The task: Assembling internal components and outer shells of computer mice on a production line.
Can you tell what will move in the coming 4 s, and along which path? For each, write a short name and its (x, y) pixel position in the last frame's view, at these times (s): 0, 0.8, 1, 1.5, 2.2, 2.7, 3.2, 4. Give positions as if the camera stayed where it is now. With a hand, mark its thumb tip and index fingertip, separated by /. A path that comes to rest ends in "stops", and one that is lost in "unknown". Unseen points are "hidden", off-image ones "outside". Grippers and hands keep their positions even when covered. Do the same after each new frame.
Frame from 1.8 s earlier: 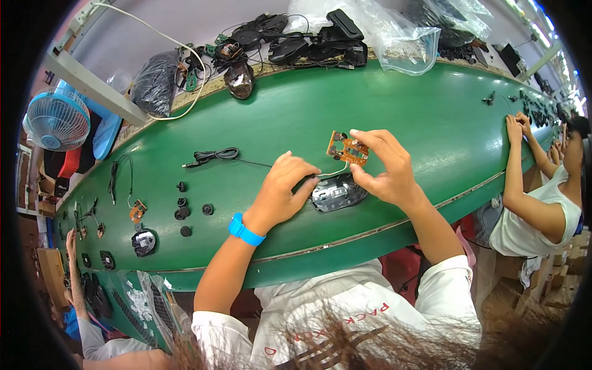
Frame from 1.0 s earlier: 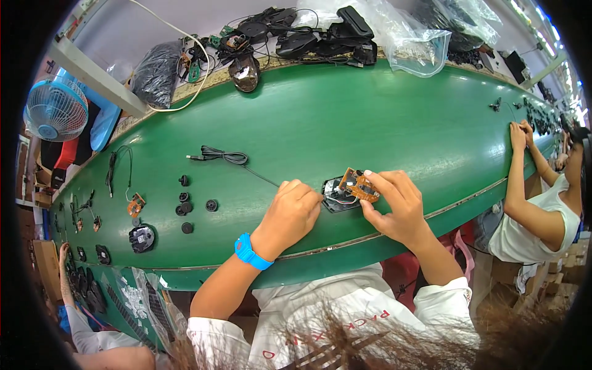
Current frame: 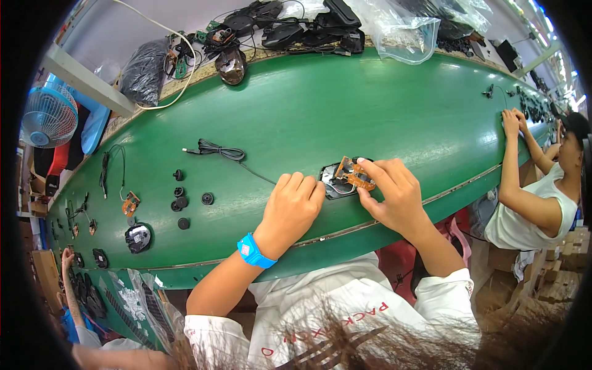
black mouse bottom shell: (344, 179) (350, 178) (352, 174) (355, 170) (354, 172) (357, 168) (369, 165) (385, 159)
left hand: (309, 197)/(315, 188) (334, 210)/(343, 187) (333, 212)/(344, 187) (334, 212)/(345, 189) (329, 220)/(350, 195) (333, 221)/(351, 196) (336, 210)/(358, 184) (345, 200)/(364, 182)
right hand: (365, 187)/(361, 160) (371, 180)/(363, 172) (372, 183)/(362, 176) (377, 183)/(358, 179) (377, 184)/(360, 179) (378, 192)/(362, 180) (380, 197)/(365, 177) (390, 192)/(383, 176)

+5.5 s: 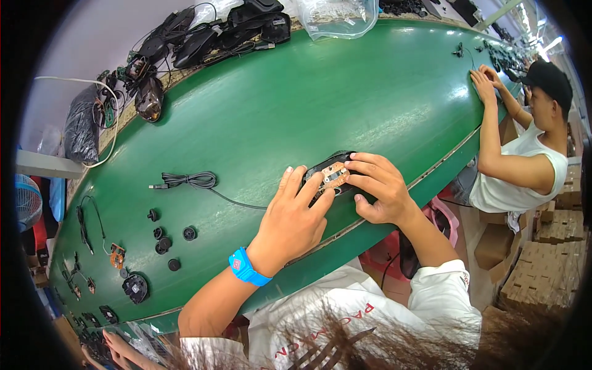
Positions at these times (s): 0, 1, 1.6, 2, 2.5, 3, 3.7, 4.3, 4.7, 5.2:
orange circuit board with black USB cable: (333, 176) (341, 173) (347, 170) (349, 169) (352, 169) (360, 166) (367, 164) (362, 170) stops
black mouse bottom shell: (333, 174) (342, 172) (349, 169) (350, 168) (354, 167) (363, 164) (370, 163) (365, 171) stops
left hand: (313, 213)/(331, 188) (319, 208)/(337, 186) (328, 207)/(342, 182) (332, 205)/(343, 183) (331, 202)/(348, 181) (341, 196)/(356, 174) (289, 225)/(310, 191) (192, 308)/(189, 298) (190, 303)/(188, 298) (196, 303)/(191, 298)
right hand: (358, 194)/(350, 179) (363, 194)/(356, 184) (366, 188)/(360, 178) (370, 178)/(360, 165) (372, 189)/(367, 174) (376, 188)/(372, 170) (390, 175)/(388, 157) (390, 158)/(383, 141) (339, 39)/(335, 27) (270, 133)/(248, 104)

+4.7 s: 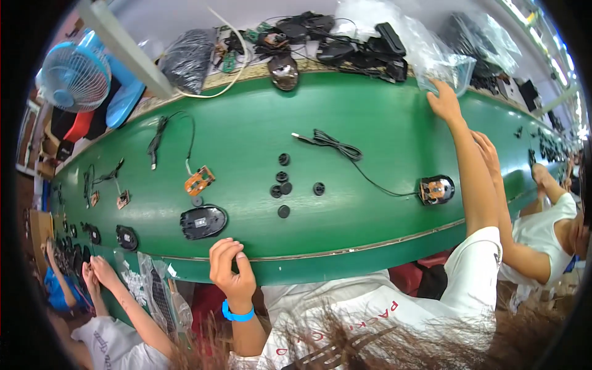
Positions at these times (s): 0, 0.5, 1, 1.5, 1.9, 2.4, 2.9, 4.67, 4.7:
bunch of black scroll wheels: (287, 187) (287, 187) (283, 185) (268, 187) hidden hidden hidden hidden hidden
black mouse bottom shell: (204, 222) (204, 222) (204, 222) (204, 222) (204, 222) (204, 222) (204, 222) (239, 215) (240, 215)
left hand: (238, 254)/(240, 248) (244, 256)/(243, 249) (246, 255)/(245, 247) (248, 251)/(246, 245) (246, 247)/(245, 242) (235, 245)/(235, 239) (228, 256)/(226, 249) (252, 236)/(242, 217) (252, 236)/(242, 217)
right hand: (430, 92)/(430, 80) (381, 141)/(376, 114) (276, 197)/(271, 178) (262, 185)/(265, 181) (222, 196)/(215, 190) (418, 109)/(421, 112) (477, 108)/(482, 113) (435, 74)/(439, 74) (436, 74)/(440, 73)

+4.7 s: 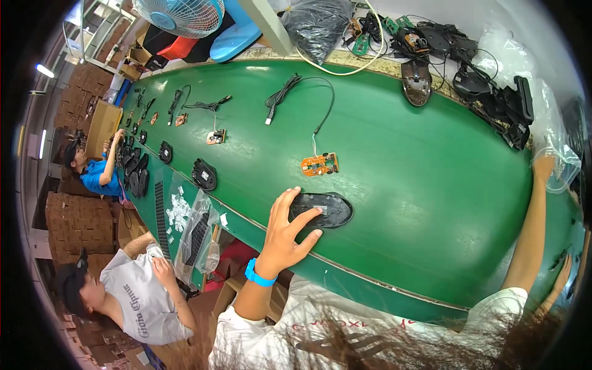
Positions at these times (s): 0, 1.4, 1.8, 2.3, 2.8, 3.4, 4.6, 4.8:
orange circuit board with black USB cable: (320, 166) (332, 168) (349, 174) (347, 197) (360, 201) (365, 214) (370, 230) (371, 230)
black mouse bottom shell: (321, 211) (336, 242) stops
left hand: (318, 232)/(318, 210) (322, 168)/(320, 164) (335, 189)/(335, 183) (325, 219)/(328, 205) (331, 218)/(335, 208) (323, 226)/(323, 223) (330, 226)/(330, 223) (335, 234)/(339, 228)
right hand: (539, 150)/(542, 150) (365, 186)/(376, 171) (333, 195)/(356, 176) (352, 211)/(349, 199) (363, 218)/(358, 204) (370, 225)/(365, 219) (377, 246)/(374, 237) (378, 245)/(375, 237)

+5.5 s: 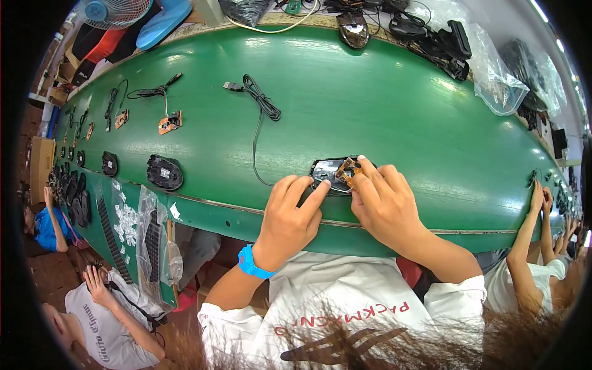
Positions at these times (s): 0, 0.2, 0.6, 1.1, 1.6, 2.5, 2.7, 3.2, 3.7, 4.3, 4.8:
orange circuit board with black USB cable: (351, 173) (355, 174) (345, 175) (340, 179) (341, 180) (357, 181) (359, 182) (362, 182) (364, 181) (361, 183) (362, 185)
black mouse bottom shell: (338, 177) (339, 177) (341, 177) (343, 178) (347, 178) (360, 180) (362, 180) (365, 179) (366, 179) (361, 182) (363, 186)
left hand: (313, 205)/(325, 184) (315, 209)/(332, 185) (321, 214)/(331, 189) (314, 218)/(330, 194) (308, 220)/(328, 199) (322, 207)/(343, 189) (321, 208)/(344, 191) (323, 209)/(349, 190) (328, 210)/(350, 189) (330, 209)/(351, 190) (337, 202)/(354, 189)
right hand: (359, 193)/(358, 178) (362, 192)/(360, 177) (359, 188)/(354, 179) (360, 196)/(343, 183) (361, 209)/(344, 185) (381, 210)/(368, 188) (380, 211)/(370, 189) (382, 213)/(370, 190) (379, 214)/(366, 187) (372, 223)/(362, 199) (376, 211)/(370, 193)

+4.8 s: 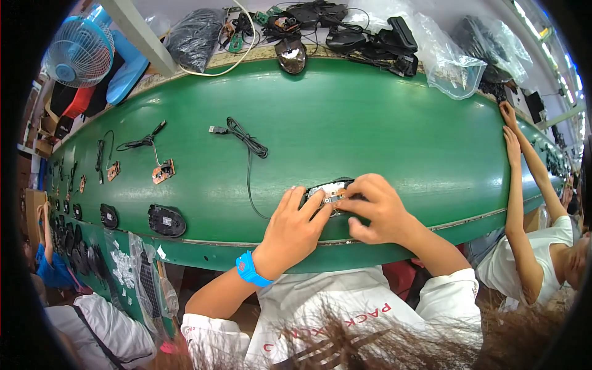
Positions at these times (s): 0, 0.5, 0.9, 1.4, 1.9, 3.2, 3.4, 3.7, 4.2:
orange circuit board with black USB cable: (333, 196) (338, 190) (345, 189) stops
black mouse bottom shell: (333, 196) (343, 190) (352, 188) stops
black mouse bottom shell: (167, 221) (167, 221) (167, 221) (167, 221) (167, 221) (190, 208) (199, 201) (206, 196) (206, 198)
left hand: (317, 218)/(329, 203) (318, 213)/(332, 194) (222, 243)/(225, 233) (228, 247)/(229, 239) (237, 249)/(238, 243) (219, 236)/(177, 202) (227, 244)/(188, 209) (216, 236)/(192, 205) (214, 218)/(208, 195)
right hand: (355, 218)/(344, 203) (379, 186)/(373, 175) (406, 134)/(405, 122) (434, 75)/(439, 72) (442, 84)/(449, 78) (243, 167)/(234, 148) (221, 215)/(207, 181) (229, 214)/(207, 172) (231, 213)/(208, 173)

